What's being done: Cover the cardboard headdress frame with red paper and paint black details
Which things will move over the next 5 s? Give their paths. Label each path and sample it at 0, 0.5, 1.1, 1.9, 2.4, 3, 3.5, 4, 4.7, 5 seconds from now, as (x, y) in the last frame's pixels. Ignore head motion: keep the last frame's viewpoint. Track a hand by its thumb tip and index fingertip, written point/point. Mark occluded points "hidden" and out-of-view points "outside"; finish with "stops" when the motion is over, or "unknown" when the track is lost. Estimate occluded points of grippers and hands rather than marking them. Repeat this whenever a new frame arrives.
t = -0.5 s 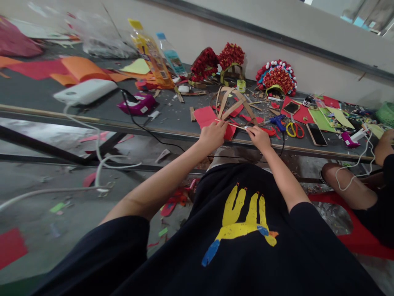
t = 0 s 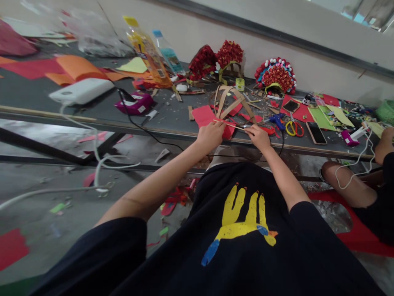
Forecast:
thin wooden stick: (231, 126) (231, 127) (230, 129) (227, 133) (226, 135) (226, 136) (226, 136) (226, 136) (227, 133) (227, 131)
left hand: (219, 132)/(225, 126) (221, 133)/(225, 127) (220, 135)/(226, 128) (222, 142)/(225, 133) (222, 144)/(224, 136) (220, 147)/(224, 135) (222, 149)/(222, 134) (222, 148)/(223, 133) (232, 141)/(226, 128) (233, 137)/(226, 124)
right hand: (246, 131)/(244, 130) (244, 132)/(243, 133) (243, 134)/(242, 135) (243, 141)/(239, 137) (242, 141)/(238, 140) (241, 141)/(239, 142) (239, 142)/(238, 144) (239, 143)/(238, 144) (243, 140)/(239, 137) (243, 138)/(238, 135)

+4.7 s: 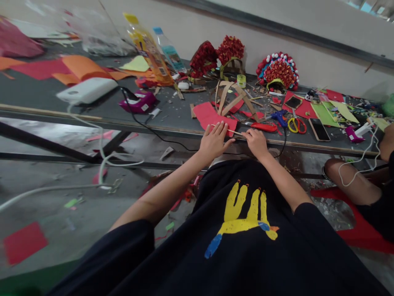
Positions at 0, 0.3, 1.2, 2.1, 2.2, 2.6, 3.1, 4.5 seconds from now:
thin wooden stick: (229, 130) (229, 129) (232, 122) (232, 119) (229, 123) (232, 120) (231, 120) (241, 121)
left hand: (234, 138)/(228, 125) (235, 134)/(228, 121) (235, 138)/(227, 124) (232, 143)/(228, 128) (232, 143)/(228, 128) (232, 143)/(227, 128) (232, 143)/(228, 128) (211, 122)/(218, 117)
right hand: (245, 137)/(241, 134) (245, 135)/(240, 132) (246, 130)/(242, 125) (244, 124)/(242, 123) (244, 125)/(240, 124) (244, 126)/(241, 126) (244, 126)/(241, 125) (255, 129)/(249, 125)

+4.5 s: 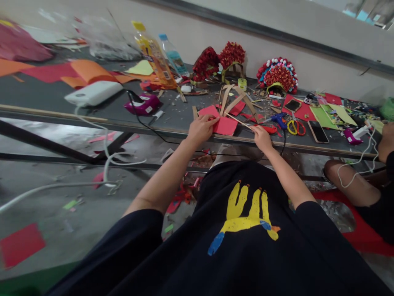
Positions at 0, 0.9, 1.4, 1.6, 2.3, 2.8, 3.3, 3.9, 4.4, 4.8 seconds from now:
left hand: (212, 124)/(219, 119) (211, 126)/(219, 120) (213, 124)/(219, 116) (213, 124)/(218, 119) (212, 125)/(219, 120) (205, 125)/(211, 123) (211, 122)/(220, 118) (212, 123)/(219, 117) (207, 125)/(216, 124) (207, 123)/(216, 119)

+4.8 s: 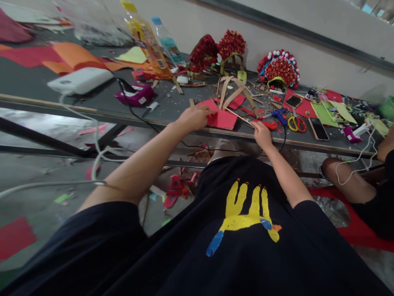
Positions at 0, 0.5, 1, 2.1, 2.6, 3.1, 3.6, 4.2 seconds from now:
left hand: (204, 117)/(214, 112) (193, 124)/(205, 124) (190, 122)/(200, 122) (193, 129)/(203, 121) (195, 129)/(206, 122) (191, 131)/(199, 127) (219, 118)/(222, 110) (218, 115)/(220, 115)

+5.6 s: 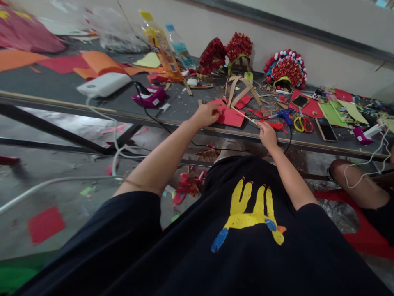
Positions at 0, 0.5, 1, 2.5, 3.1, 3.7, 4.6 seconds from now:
left hand: (216, 114)/(223, 110) (216, 118)/(224, 115) (214, 122)/(223, 108) (214, 120)/(220, 115) (213, 121)/(223, 113) (208, 117)/(217, 117) (218, 132)/(222, 124)

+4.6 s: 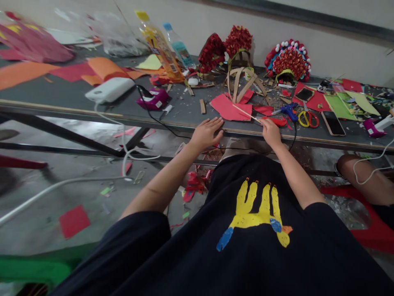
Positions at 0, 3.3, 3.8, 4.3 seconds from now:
cardboard headdress frame with red paper attached: (238, 99) (238, 99) (232, 81) (226, 63)
yellow-handled scissors: (307, 116) (307, 116) (306, 116) (318, 105)
left hand: (221, 131)/(225, 123) (236, 107)/(234, 104) unknown
right hand: (264, 125)/(256, 121) (301, 115)/(302, 112) (303, 119)/(312, 119) (309, 108)/(313, 106)

